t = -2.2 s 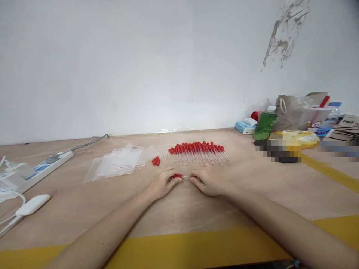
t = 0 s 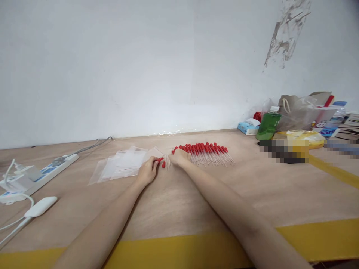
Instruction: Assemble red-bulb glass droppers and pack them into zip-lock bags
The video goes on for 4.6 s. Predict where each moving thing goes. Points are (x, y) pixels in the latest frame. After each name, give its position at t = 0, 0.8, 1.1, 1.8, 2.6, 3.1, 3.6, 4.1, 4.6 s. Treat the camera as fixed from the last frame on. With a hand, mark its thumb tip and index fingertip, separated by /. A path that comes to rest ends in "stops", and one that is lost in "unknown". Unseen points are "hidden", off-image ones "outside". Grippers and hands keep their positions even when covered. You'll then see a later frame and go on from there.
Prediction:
red rubber bulb: (160, 160) (182, 169) (181, 171) (184, 181) (182, 174) (204, 149) hidden hidden hidden
clear glass dropper tube: (169, 157) (191, 169) (191, 173) (193, 179) (191, 177) (205, 157) hidden hidden hidden
red rubber bulb: (164, 165) (164, 165) (164, 165) (164, 165) (164, 165) (164, 165) (162, 164) (163, 163) (160, 159)
left hand: (157, 161)/(160, 160) (183, 175)/(183, 168) (185, 173)/(185, 172) (187, 183)/(188, 183) (182, 178)/(184, 170) (166, 168)/(164, 160) (166, 168)/(163, 162) (164, 165)/(162, 165) (160, 162)/(161, 161)
right hand: (172, 156)/(174, 158) (199, 174)/(193, 171) (197, 177)/(194, 178) (199, 178)/(197, 182) (196, 180)/(193, 184) (201, 154)/(205, 160) (181, 153)/(183, 157) (175, 155)/(179, 158) (171, 160)/(172, 159)

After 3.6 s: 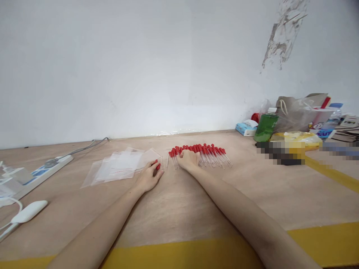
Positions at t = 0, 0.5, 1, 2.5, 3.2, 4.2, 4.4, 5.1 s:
red rubber bulb: (158, 167) (159, 166) (156, 162) (179, 186) (188, 159) hidden hidden hidden
clear glass dropper tube: (167, 161) (167, 161) (165, 165) (189, 184) (192, 169) hidden hidden hidden
red rubber bulb: (155, 161) (155, 161) (155, 161) (155, 161) (156, 163) (150, 163) (150, 163) (177, 175)
clear glass dropper tube: hidden hidden hidden hidden hidden (161, 164) (161, 167) (188, 175)
left hand: (162, 171)/(160, 164) (161, 167)/(159, 167) (157, 164)/(157, 163) (183, 187)/(183, 188) (161, 167)/(159, 159) (152, 164)/(151, 159) (153, 164)/(154, 161) (180, 178)/(183, 177)
right hand: (179, 155)/(181, 159) (172, 157)/(176, 160) (168, 161)/(169, 161) (193, 181)/(192, 185) (196, 172)/(196, 175) (162, 162)/(166, 162) (165, 163)/(166, 164) (195, 177)/(190, 176)

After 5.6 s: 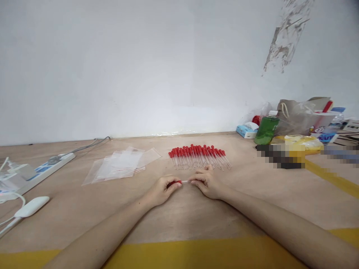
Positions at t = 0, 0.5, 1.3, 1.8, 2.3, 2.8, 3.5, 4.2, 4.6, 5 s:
red rubber bulb: (178, 182) (176, 186) (160, 164) (166, 150) (167, 154) stops
clear glass dropper tube: (187, 182) (185, 185) (176, 170) (170, 160) stops
clear zip-lock bag: (149, 157) (149, 157) (149, 157) (149, 157) (151, 155) (156, 153) (170, 182) (185, 183) (190, 185) (189, 184)
red-bulb glass dropper: hidden hidden hidden hidden hidden hidden (196, 150) (213, 164) (212, 170) (203, 177)
left hand: (181, 183)/(183, 185) (181, 187)/(181, 189) (169, 163)/(164, 163) (173, 153)/(169, 151) (155, 159)/(153, 159) (156, 160)/(158, 158) (177, 212)/(189, 190) (195, 208)/(203, 186) (183, 197)/(189, 180) unknown
right hand: (192, 181)/(188, 182) (190, 183)/(190, 189) (185, 181)/(180, 175) (200, 178)/(195, 173) (200, 179)/(197, 180) (202, 177)/(199, 177) (191, 143)/(194, 146) (219, 148)/(220, 154) (218, 155)/(219, 161) (212, 170)/(214, 170)

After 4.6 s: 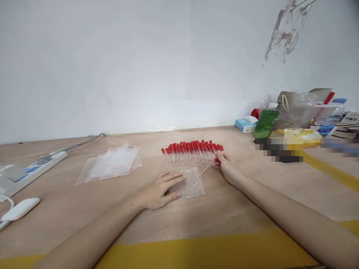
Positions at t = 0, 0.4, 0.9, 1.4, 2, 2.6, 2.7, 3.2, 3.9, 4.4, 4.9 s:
red-bulb glass dropper: (209, 166) (199, 174) (191, 182) (189, 181) (186, 182) (187, 185) stops
red-bulb glass dropper: hidden hidden hidden hidden hidden hidden hidden (201, 145) (214, 164) (200, 175) (190, 180)
right hand: (215, 151)/(217, 156) (209, 166)/(211, 166) (198, 181)/(202, 178) (197, 184)/(195, 181) (197, 185)/(194, 180) (204, 165)/(203, 165) (203, 154)/(204, 153) (198, 141)/(198, 140) (221, 151)/(223, 151) (206, 174)/(208, 171) (200, 182)/(199, 178)

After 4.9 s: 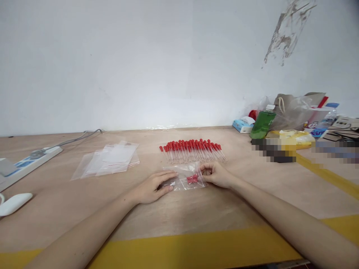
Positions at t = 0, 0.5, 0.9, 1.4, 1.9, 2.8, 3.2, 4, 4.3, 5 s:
red-bulb glass dropper: hidden hidden (192, 148) (193, 146) (216, 159) (193, 176) (182, 175) stops
red-bulb glass dropper: hidden hidden hidden hidden hidden hidden hidden (196, 147) (200, 140) (208, 164)
right hand: (198, 180)/(197, 176) (201, 153)/(203, 153) (189, 147)/(192, 147) (190, 145)/(191, 146) (212, 155)/(221, 146) (201, 174)/(202, 168) (204, 169)/(203, 163) (192, 148)/(194, 148) (198, 142)/(201, 145) (210, 158)/(214, 157)

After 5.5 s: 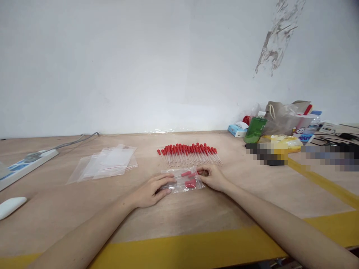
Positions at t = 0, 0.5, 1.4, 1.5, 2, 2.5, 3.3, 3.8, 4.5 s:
clear zip-lock bag: (182, 180) (183, 180) (183, 180) (183, 180) (183, 180) (182, 180) (182, 180) (183, 180) (177, 187)
red-bulb glass dropper: (183, 186) (183, 186) (183, 186) (183, 186) (183, 186) (183, 186) (183, 186) (183, 186) (174, 192)
red-bulb glass dropper: (183, 183) (183, 183) (183, 183) (183, 183) (183, 183) (183, 183) (183, 183) (183, 183) (175, 189)
red-bulb glass dropper: (191, 176) (181, 178) (181, 178) (181, 178) (181, 178) (181, 178) (181, 178) (181, 178) (176, 182)
red-bulb glass dropper: hidden hidden hidden (198, 152) (204, 147) (209, 163) (202, 166) (191, 180) (176, 185)
left hand: (170, 190)/(178, 181) (170, 191)/(177, 182) (170, 193)/(180, 186) (170, 192)/(180, 186) (171, 192)/(181, 184) (171, 193)/(182, 183) (171, 193)/(182, 184) (170, 192)/(180, 178) (157, 181)/(169, 175)
right hand: (196, 176)/(195, 174) (202, 156)/(202, 157) unknown

